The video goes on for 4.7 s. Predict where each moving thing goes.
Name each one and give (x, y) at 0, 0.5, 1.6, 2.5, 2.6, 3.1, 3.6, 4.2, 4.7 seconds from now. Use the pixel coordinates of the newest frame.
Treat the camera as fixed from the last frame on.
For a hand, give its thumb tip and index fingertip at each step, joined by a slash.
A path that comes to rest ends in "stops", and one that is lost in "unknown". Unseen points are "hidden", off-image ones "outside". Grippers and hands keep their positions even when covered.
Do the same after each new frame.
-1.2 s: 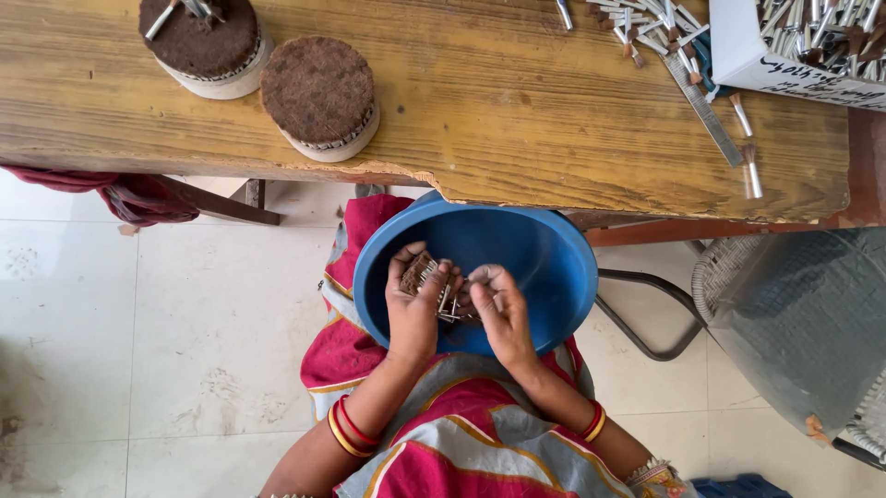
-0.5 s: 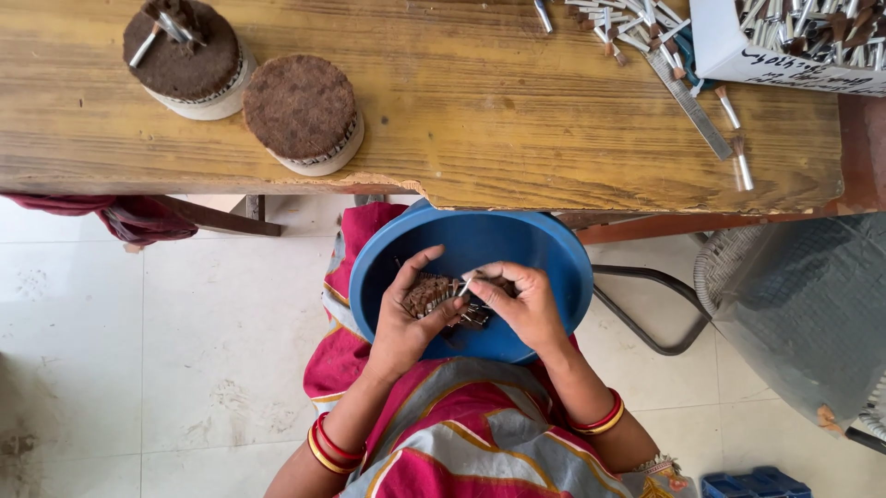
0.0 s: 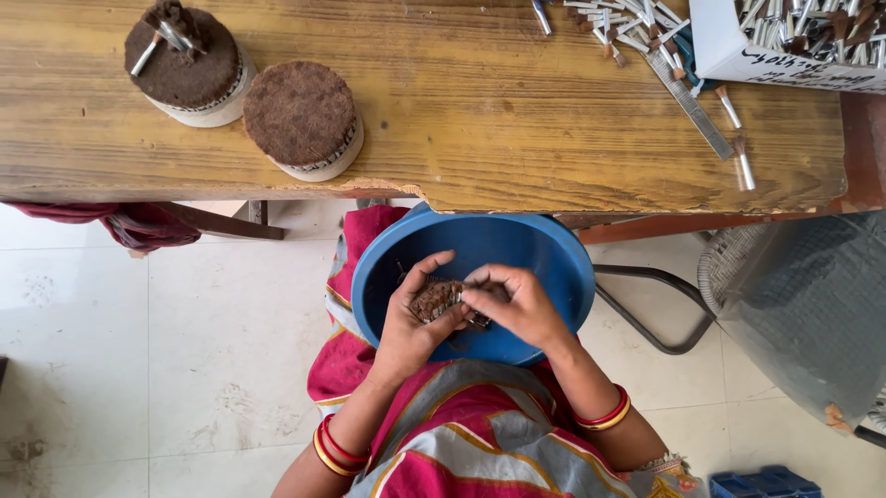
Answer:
small brush heads with silver ferrules: (480, 288) (491, 287) hidden hidden hidden (512, 287) hidden hidden (509, 292)
left hand: (465, 309)/(451, 255) (461, 307)/(450, 253) (458, 305)/(449, 253) (457, 305)/(447, 251) (458, 307)/(448, 256) (456, 307)/(444, 245) (453, 304)/(446, 256) (455, 302)/(440, 247) (448, 304)/(437, 250)
right hand: (480, 285)/(476, 286) (489, 273)/(486, 276) (480, 263)/(478, 266) (473, 267)/(469, 267) (475, 258)/(471, 258) (480, 266)/(480, 277) (471, 259)/(467, 259) (461, 283)/(456, 281) (471, 270)/(468, 274)

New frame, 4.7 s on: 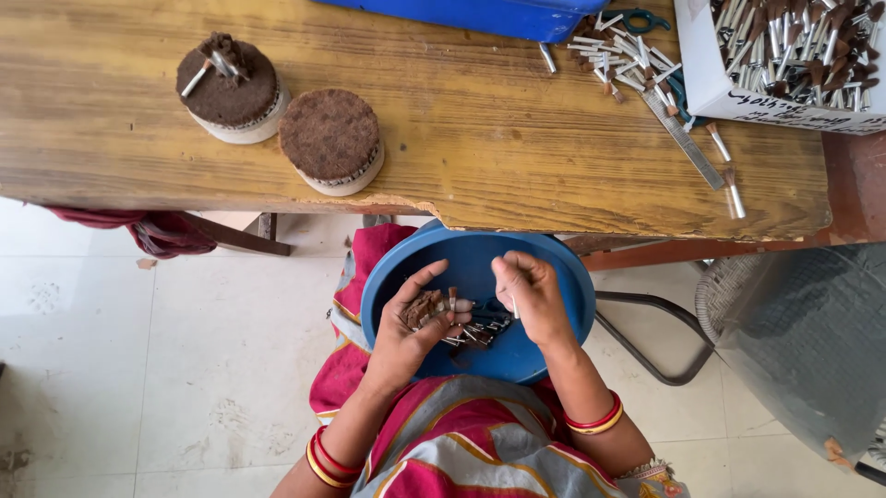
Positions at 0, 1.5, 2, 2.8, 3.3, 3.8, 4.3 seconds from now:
bunch of brown-bristled brush heads: (431, 310) (431, 310) (438, 304) (417, 288) (403, 277) (403, 340) (407, 324)
small brush heads with silver ferrules: (514, 304) (500, 291) hidden hidden hidden hidden hidden
teal-handled scissors: (489, 314) (489, 314) (489, 314) (489, 314) (489, 314) (463, 339) (486, 332)

